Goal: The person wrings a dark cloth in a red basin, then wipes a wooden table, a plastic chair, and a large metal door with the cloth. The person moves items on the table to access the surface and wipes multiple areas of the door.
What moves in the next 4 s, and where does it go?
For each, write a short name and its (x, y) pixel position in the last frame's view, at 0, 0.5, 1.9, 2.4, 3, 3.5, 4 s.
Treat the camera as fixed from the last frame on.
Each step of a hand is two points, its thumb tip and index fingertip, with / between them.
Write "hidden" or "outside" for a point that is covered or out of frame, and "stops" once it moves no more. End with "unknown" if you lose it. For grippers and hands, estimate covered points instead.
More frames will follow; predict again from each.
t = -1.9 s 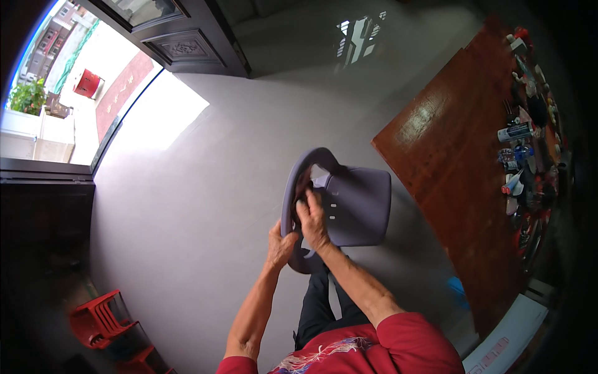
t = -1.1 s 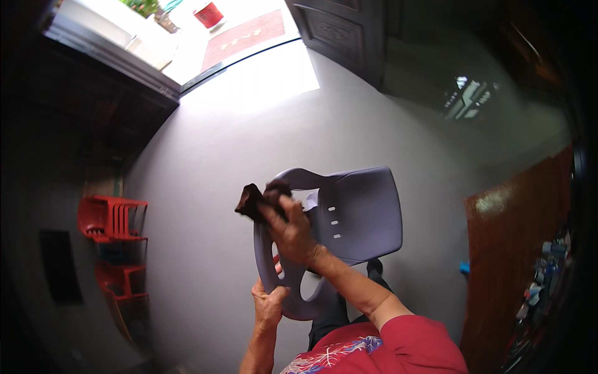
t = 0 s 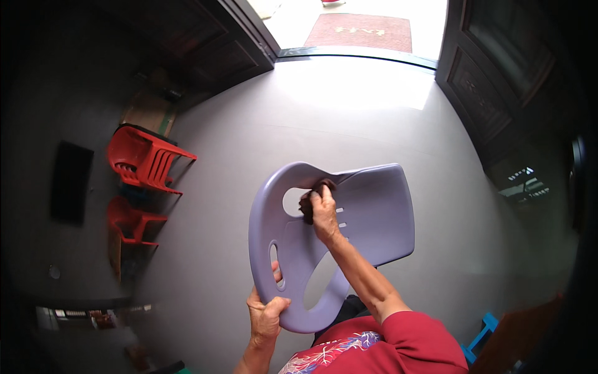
purple plastic chair: (320, 238) (273, 169) (181, 115) (166, 114) (156, 120) (148, 124) (153, 128)
dark brown cloth: (316, 199) (284, 159) (209, 127) (197, 115) (197, 135) (138, 132) (132, 127)
left hand: (285, 300)/(276, 267) (242, 233)/(234, 211) (160, 140)/(160, 137) (139, 142)/(143, 138) (137, 136)/(139, 134) (134, 136)/(135, 133) (137, 143)/(139, 138)
right hand: (315, 191)/(314, 183) (274, 175)/(274, 164) (210, 136)/(205, 128) (199, 119)/(194, 114) (200, 136)/(197, 133) (139, 132)/(139, 130) (133, 131)/(129, 129)

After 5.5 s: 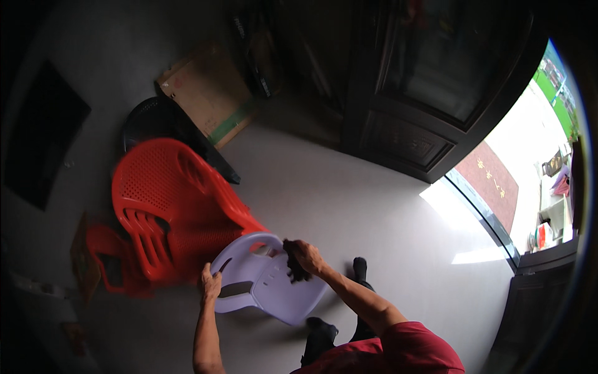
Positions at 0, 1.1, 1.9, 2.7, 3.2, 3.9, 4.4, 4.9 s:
purple plastic chair: (264, 279) (286, 239) stops
dark brown cloth: (296, 261) (327, 68) (253, 88) (260, 50) (265, 38) (324, 61) outside (425, 4)
large dark metal door: (439, 75) (439, 75) (439, 75) (439, 75) (439, 75) (439, 75) (429, 2) outside
left hand: (218, 273)/(211, 267) (229, 177)/(226, 176) (246, 88)/(254, 83) (255, 49)/(263, 47) (262, 35)/(269, 35) (316, 29)/(328, 32) (362, 14)/(363, 3) (363, 24)/outside
right hand: (291, 246)/(289, 244) (329, 68)/(324, 54) (261, 70)/(255, 62) outside (278, 14)/(280, 9) (330, 61)/(338, 63) outside (426, 6)/(437, 2)

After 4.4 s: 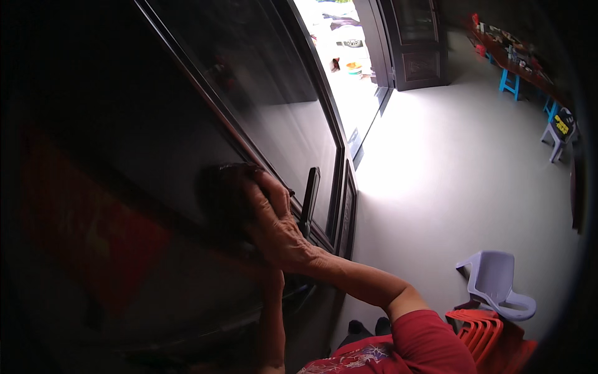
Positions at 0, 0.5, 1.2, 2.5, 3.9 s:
dark brown cloth: (234, 194) (269, 128) (279, 116) (321, 105) (237, 149)
large dark metal door: (257, 122) (233, 106) (222, 130) (227, 145) (225, 105)
left hand: (271, 240)/(223, 233) (286, 242)/(220, 257) (264, 283)/(240, 298) (262, 302)/(240, 316) (272, 262)/(230, 287)
right hand: (254, 217)/(249, 175) (272, 128)/(272, 106) (283, 120)/(283, 102) (319, 94)/(314, 90) (241, 191)/(233, 200)

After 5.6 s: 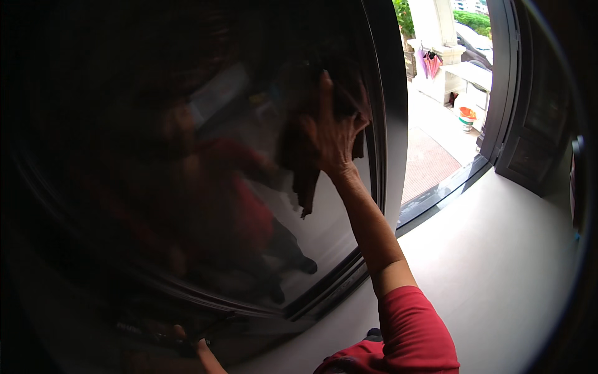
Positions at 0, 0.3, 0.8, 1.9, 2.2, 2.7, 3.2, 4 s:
dark brown cloth: (322, 131) (377, 180) (363, 234) (364, 234) (353, 256) (285, 314) (334, 283) (334, 291)
large dark metal door: (234, 164) (239, 167) (241, 177) (249, 199) (251, 206) (252, 205) (268, 198) (256, 214)
left hand: (189, 316)/(180, 308) (180, 319)/(175, 309) (173, 319)/(173, 310) (169, 318)/(173, 310) (171, 316)/(174, 308) (177, 309)/(180, 302) (172, 307)/(174, 301) (159, 321)/(159, 317)
right hand: (303, 120)/(331, 79) (374, 161)/(397, 154) (379, 215)/(388, 215) (369, 223)/(384, 223) (352, 251)/(364, 247) (287, 306)/(297, 308) (323, 280)/(327, 281) (338, 282)/(343, 280)

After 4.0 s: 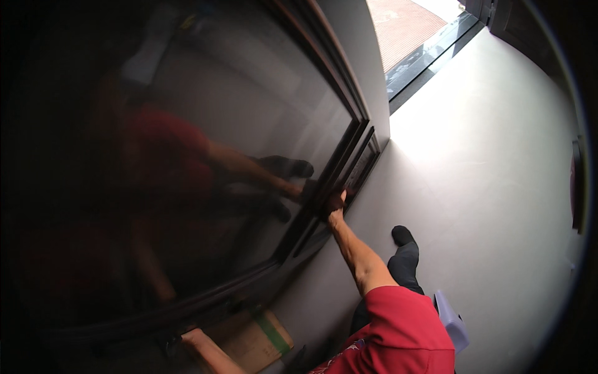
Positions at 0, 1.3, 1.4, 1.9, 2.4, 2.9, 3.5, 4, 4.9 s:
dark brown cloth: (332, 203) (237, 326) (227, 331) (244, 282) (181, 309) (207, 302) (259, 281) (257, 270) (55, 95)
large dark metal door: (206, 154) (161, 188) (132, 189) (84, 242) (69, 222) (81, 238) (91, 230) (94, 232) (65, 158)
left hand: (171, 324)/(172, 317) (221, 313)/(228, 297) (225, 321)/(227, 310) (228, 275)/(229, 264) (179, 300)/(172, 298) (204, 288)/(189, 294) (252, 273)/(259, 269) (247, 256)/(251, 252) (172, 185)/(107, 209)
right hand: (332, 191)/(338, 185) (235, 329)/(214, 326) (235, 342)/(216, 342) (186, 323)/(166, 320) (192, 319)/(167, 316) (193, 319)/(170, 314) (187, 312)/(167, 311) (225, 301)/(191, 311) (66, 163)/(36, 162)

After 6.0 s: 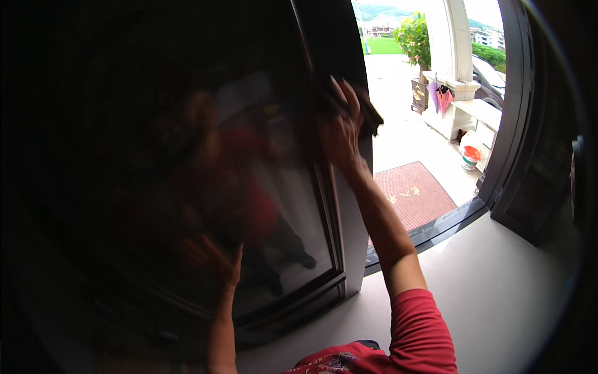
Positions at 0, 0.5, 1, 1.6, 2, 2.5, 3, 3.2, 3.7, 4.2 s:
dark brown cloth: (353, 114) (357, 180) (342, 172) (362, 223) (353, 219) (354, 244) (347, 273) (358, 249) (332, 153) (282, 147)
large dark metal door: (220, 178) (226, 191) (241, 207) (258, 195) (265, 190) (261, 210) (263, 215) (266, 203) (235, 180) (233, 196)
left hand: (243, 245)/(200, 233) (245, 245)/(205, 238) (273, 279)/(244, 265) (244, 279)/(222, 263) (254, 255)/(243, 237) (259, 254)/(241, 239) (258, 248)/(237, 232) (268, 252)/(249, 235) (271, 251)/(251, 234) (277, 253)/(260, 236)
right hand: (322, 118)/(320, 98) (341, 194)/(339, 179) (333, 184)/(335, 166) (354, 215)/(358, 210) (335, 223)/(349, 212) (350, 241)/(354, 240) (349, 264)/(347, 262) (357, 241)/(360, 242) (294, 164)/(305, 142) (262, 156)/(249, 136)

